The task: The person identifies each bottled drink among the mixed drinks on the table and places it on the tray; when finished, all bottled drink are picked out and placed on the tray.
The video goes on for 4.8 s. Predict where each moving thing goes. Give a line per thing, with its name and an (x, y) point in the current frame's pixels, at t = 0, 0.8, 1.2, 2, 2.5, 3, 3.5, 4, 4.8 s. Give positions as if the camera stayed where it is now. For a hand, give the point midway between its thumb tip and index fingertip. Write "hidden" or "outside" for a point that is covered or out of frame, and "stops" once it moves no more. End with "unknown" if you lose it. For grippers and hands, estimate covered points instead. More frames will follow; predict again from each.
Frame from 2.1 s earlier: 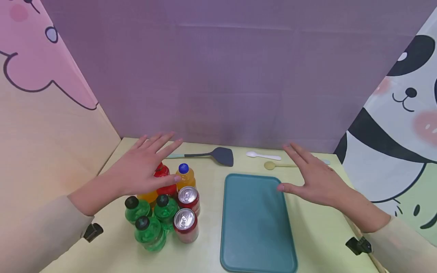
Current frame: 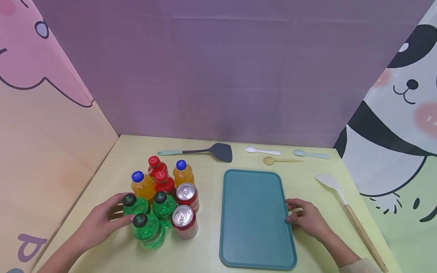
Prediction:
green soda bottle with black cap: (136, 207) (125, 208) (108, 194) (222, 158) (265, 162) (275, 167) (277, 170) stops
left hand: (132, 204) (120, 200) (98, 181) (215, 145) (261, 149) (271, 156) (273, 160) (268, 158) (206, 147)

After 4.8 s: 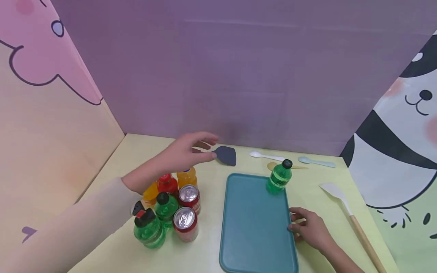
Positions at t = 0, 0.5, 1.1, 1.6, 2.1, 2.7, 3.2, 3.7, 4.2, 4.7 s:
orange drink bottle with blue cap: (150, 194) (150, 194) (148, 185) (147, 186) (138, 185) (145, 153) (216, 157) (249, 169) (257, 170) (259, 172)
left hand: (211, 150) (152, 160) (144, 180) (143, 181) (131, 177) (135, 143) (210, 147) (246, 160) (254, 161) (256, 165)

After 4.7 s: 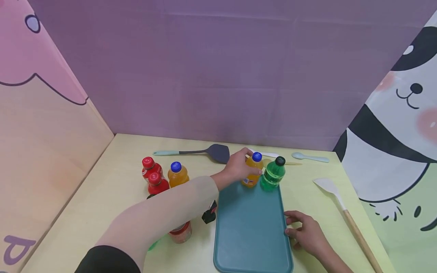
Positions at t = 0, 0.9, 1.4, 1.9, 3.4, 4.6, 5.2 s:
red bottle with red cap: (150, 167) (150, 167) (150, 167) (150, 167) (150, 168) (152, 128) (217, 143)
left hand: (250, 163) (246, 159) (221, 143) (167, 146) (147, 166) (144, 113) (211, 128)

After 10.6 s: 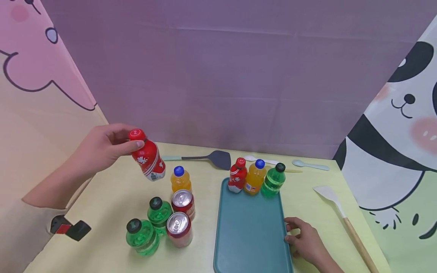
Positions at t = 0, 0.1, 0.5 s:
red bottle with red cap: (147, 155) (154, 151) (209, 153)
left hand: (139, 140) (145, 135) (203, 136)

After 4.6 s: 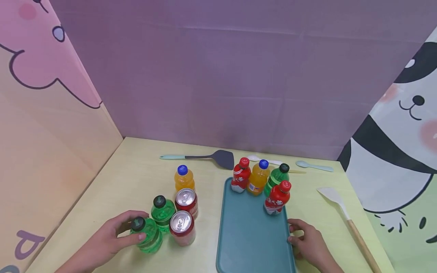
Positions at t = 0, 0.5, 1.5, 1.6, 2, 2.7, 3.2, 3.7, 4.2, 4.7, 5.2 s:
green soda bottle with black cap: (146, 235) (144, 237) (167, 205) (179, 201) (225, 188) (253, 193) (260, 197) stops
left hand: (142, 222) (139, 223) (158, 190) (172, 185) (221, 175) (252, 179) (258, 186) (259, 187) (254, 183) (214, 176) (171, 186)

